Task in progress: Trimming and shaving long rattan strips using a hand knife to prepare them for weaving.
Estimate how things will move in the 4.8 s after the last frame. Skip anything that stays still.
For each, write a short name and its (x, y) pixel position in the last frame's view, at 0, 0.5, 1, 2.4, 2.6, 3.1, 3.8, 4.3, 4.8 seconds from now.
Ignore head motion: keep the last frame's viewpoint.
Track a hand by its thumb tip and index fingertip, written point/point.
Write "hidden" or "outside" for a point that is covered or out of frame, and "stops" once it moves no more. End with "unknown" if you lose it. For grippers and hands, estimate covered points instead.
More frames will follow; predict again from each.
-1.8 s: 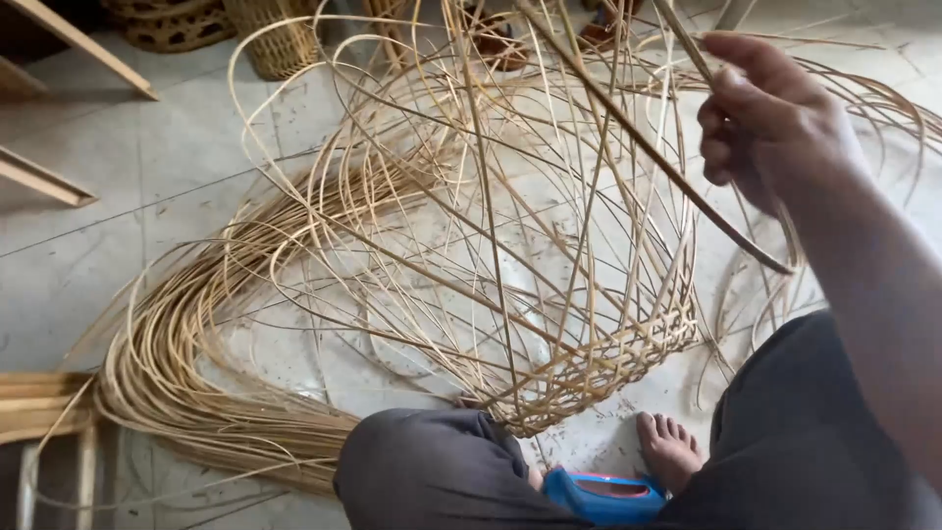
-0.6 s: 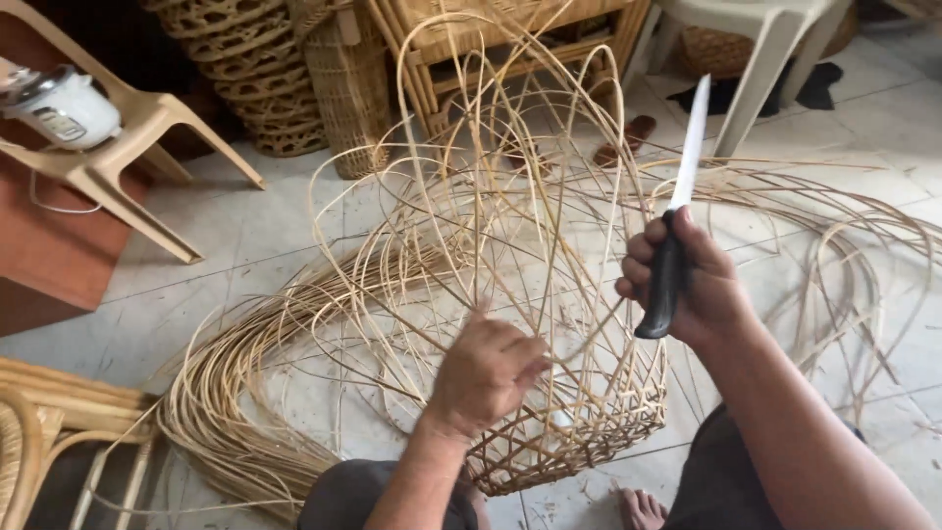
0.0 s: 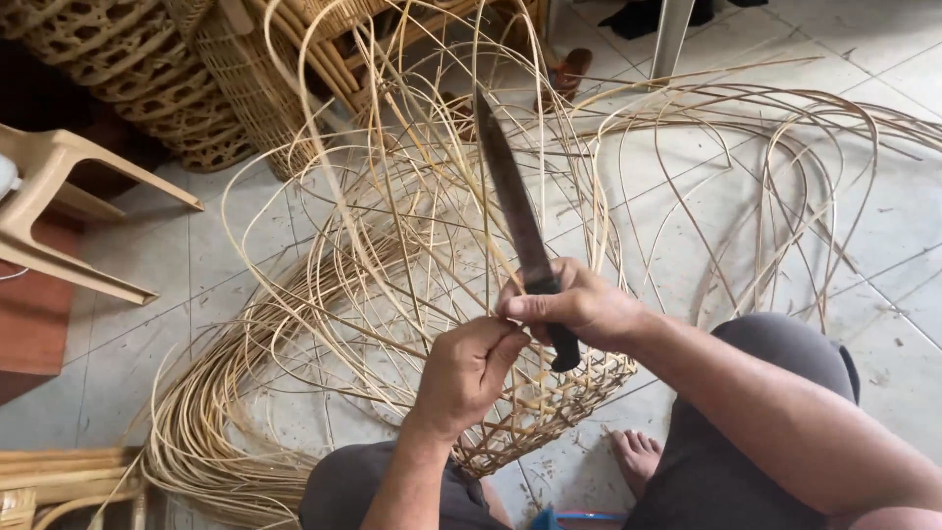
black-handled knife: (527, 243) (803, 133) (591, 159) (589, 139) (516, 230) (600, 203) (571, 204) (427, 420) (479, 410)
long rattan strip: (508, 280) (539, 170) (515, 213) (459, 289) (426, 349) (461, 351) (481, 355) (473, 285) (540, 286)
left hand: (521, 336)/(522, 342) (274, 254)/(241, 272) (457, 259)/(445, 300) (386, 471)/(383, 486) (390, 493)/(390, 499) outside/(350, 523) (431, 516)/(450, 521) (431, 454)/(441, 437) (453, 452)/(468, 467)
right hand: (517, 307)/(505, 309) (803, 93)/(792, 100) (554, 177)/(543, 168) (570, 156)/(558, 147) (506, 258)/(498, 244) (544, 251)/(534, 227) (519, 253)/(507, 234) (462, 434)/(431, 403) (495, 444)/(469, 408)

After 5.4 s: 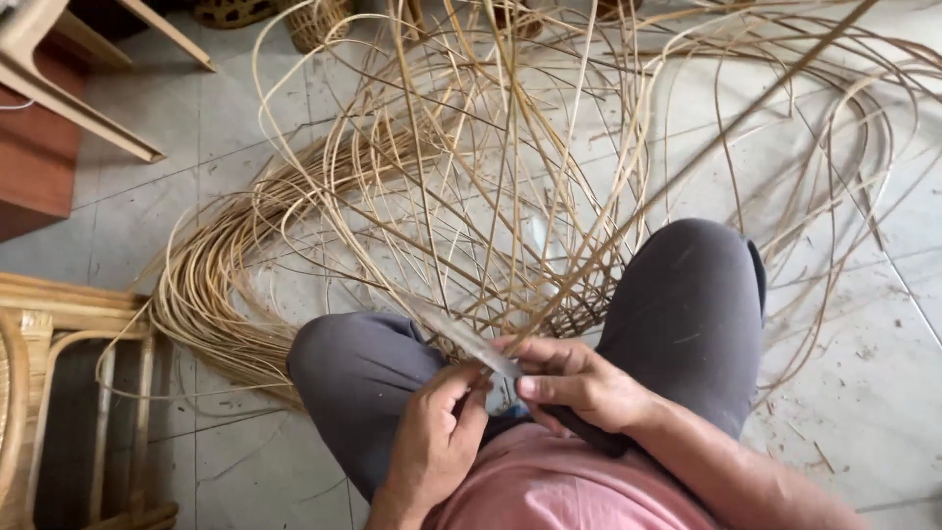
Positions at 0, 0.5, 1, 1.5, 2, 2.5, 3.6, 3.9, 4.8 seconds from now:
black-handled knife: (503, 367) (501, 366) (498, 371) (488, 385) (476, 391) (475, 392) (476, 397) (475, 402) (520, 359)
long rattan strip: (611, 243) (590, 243) (583, 247) (549, 248) (548, 263) (553, 267) (501, 252) (529, 266) (532, 270)
left hand: (487, 396)/(492, 383) (501, 383)/(506, 388) (494, 387)/(492, 400) (490, 418)/(504, 430) (478, 405)/(478, 418) (486, 405)/(478, 424) (467, 414)/(494, 433) (462, 418)/(483, 439) (462, 430)/(482, 444)
right hand: (522, 383)/(487, 345) (521, 393)/(497, 328) (517, 397)/(507, 354) (514, 410)/(487, 360) (507, 415)/(479, 361) (508, 422)/(513, 356) (514, 421)/(481, 377) (517, 428)/(488, 382) (534, 355)/(499, 351)

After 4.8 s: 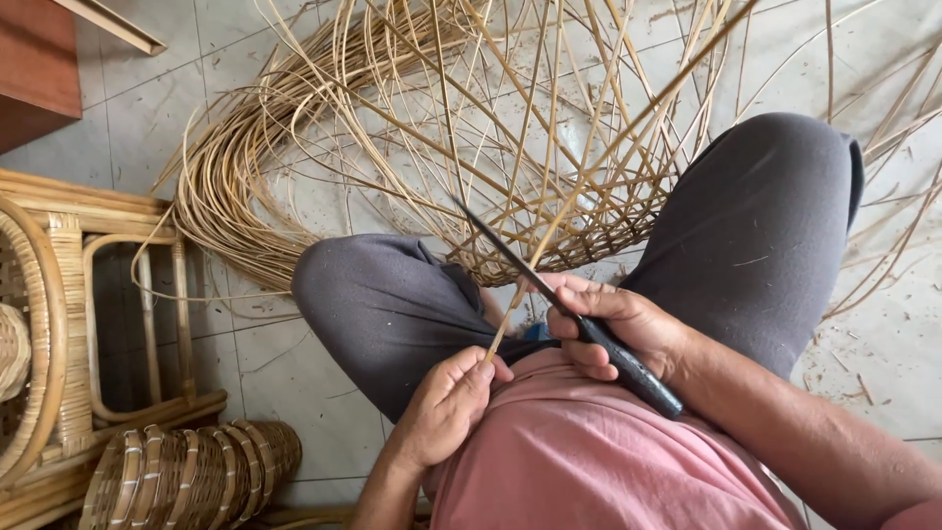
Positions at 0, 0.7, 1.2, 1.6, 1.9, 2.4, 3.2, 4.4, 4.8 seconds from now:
black-handled knife: (553, 299) (516, 320) (527, 298) (544, 270) (550, 269) (543, 257) (535, 254) (532, 283) (532, 274)
long rattan strip: (574, 199) (607, 197) (588, 188) (559, 165) (581, 169) (599, 163) (562, 136) (622, 179) (612, 171)
left hand: (487, 367)/(508, 381) (521, 347)/(549, 333) (522, 343)/(536, 324) (509, 334)/(519, 291) (524, 342)/(533, 299) (520, 355)/(530, 310) (483, 371)/(504, 335) (512, 316)/(523, 311) (499, 327)/(511, 309)
right hand: (569, 295)/(530, 288) (536, 338)/(525, 326) (522, 339)/(529, 322) (525, 311)/(528, 296) (532, 300)/(539, 289) (525, 294)/(535, 284) (508, 310)/(525, 297) (506, 309)/(511, 321) (512, 304)/(516, 313)

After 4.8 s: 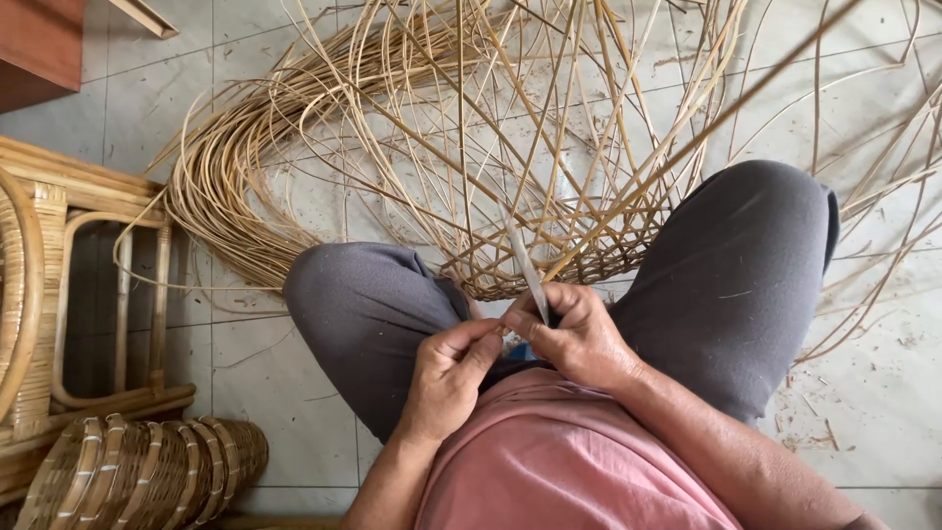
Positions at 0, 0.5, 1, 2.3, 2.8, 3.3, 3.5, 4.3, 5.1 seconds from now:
black-handled knife: (537, 294) (623, 258) (623, 263) hidden (588, 283) (671, 210) (636, 237) (633, 242) (607, 271)
long rattan strip: (626, 203) (668, 229) (683, 247) (542, 195) (682, 231) (624, 239) (679, 210) (681, 209) (687, 205)
left hand: (499, 344)/(512, 327) (468, 360)/(483, 343) (475, 394)/(506, 362) (468, 333)/(499, 335) (537, 327)/(562, 314) (449, 412)/(484, 405) (456, 425)/(487, 389) (548, 356)/(544, 308) (504, 288)/(502, 304)
right hand: (516, 322)/(519, 332) (590, 245)/(594, 258) (584, 294)/(571, 300) outside/(858, 305) (598, 293)/(566, 256) (688, 209)/(645, 207) (641, 231)/(613, 237) (644, 221)/(613, 269) (612, 255)/(594, 303)

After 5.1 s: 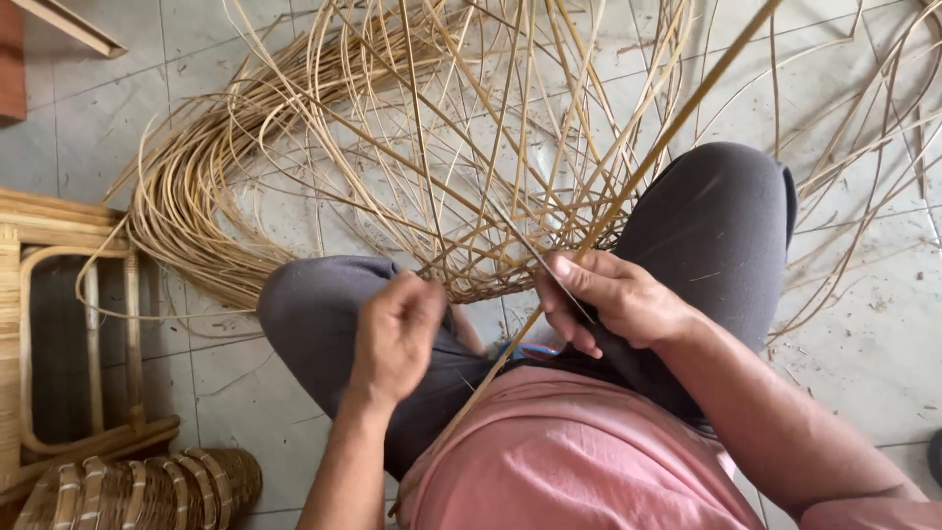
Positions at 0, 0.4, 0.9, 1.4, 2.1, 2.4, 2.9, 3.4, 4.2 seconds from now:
black-handled knife: (552, 275) (518, 307) (533, 280) (527, 303) (504, 325) (500, 319) (511, 336) (505, 346) (539, 336)
long rattan strip: (618, 203) (600, 172) (629, 203) (609, 189) (607, 212) (600, 218) (602, 219) (577, 215) (587, 215)
left hand: (455, 303)/(457, 319) (496, 330)/(499, 333) (493, 338)/(490, 330) (504, 365)/(515, 330) (510, 341)/(489, 352) (501, 339)/(486, 347) (488, 360)/(497, 347) (490, 379)/(500, 368) (480, 348)/(479, 348)
right hand: (554, 258)/(544, 308) (530, 341)/(493, 289) (553, 318)/(518, 256) (543, 327)/(508, 292) (526, 353)/(504, 299) (523, 348)/(507, 306) (538, 358)/(502, 304) (523, 368)/(514, 331) (563, 349)/(526, 284)

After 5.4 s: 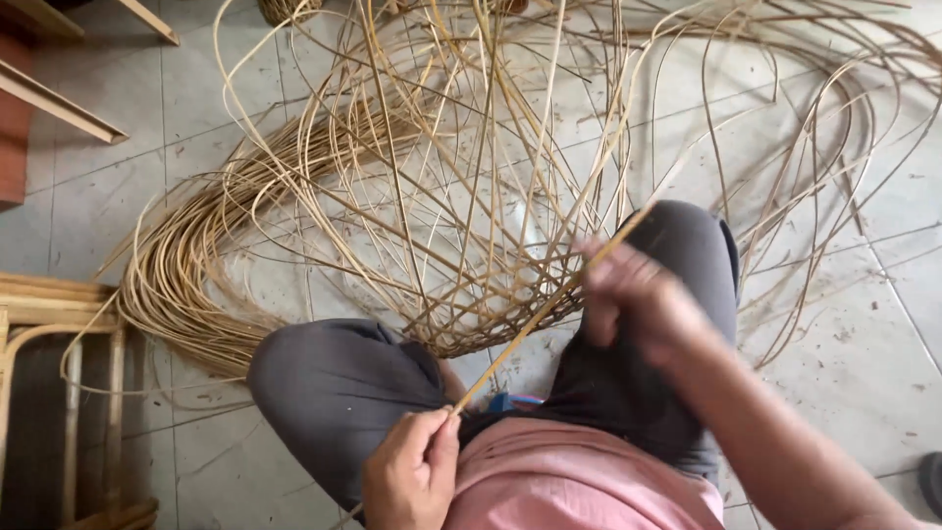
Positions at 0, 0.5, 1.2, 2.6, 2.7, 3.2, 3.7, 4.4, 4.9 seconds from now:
black-handled knife: (611, 294) (620, 274) (549, 344) (560, 304) (554, 305) (513, 390) (504, 381) (530, 336) (500, 412)
long rattan strip: (559, 294) (574, 277) (575, 280) (572, 261) (566, 261) (587, 282) (572, 276) (561, 286) (553, 292)
left hand: (455, 433)/(453, 423) (466, 476)/(460, 462) (490, 420)/(490, 415) (468, 433)/(483, 420) (477, 400)/(498, 389) (491, 410)/(504, 377) (504, 390)/(512, 377) (481, 418)/(479, 404) (484, 418)/(486, 394)
right hand: (592, 292)/(564, 260) (616, 267)/(582, 237) (558, 357)/(533, 322) (574, 323)/(547, 285) (572, 322)/(543, 281) (537, 391)/(506, 340) (523, 407)/(495, 345) (542, 363)/(529, 352) (531, 406)/(512, 358)

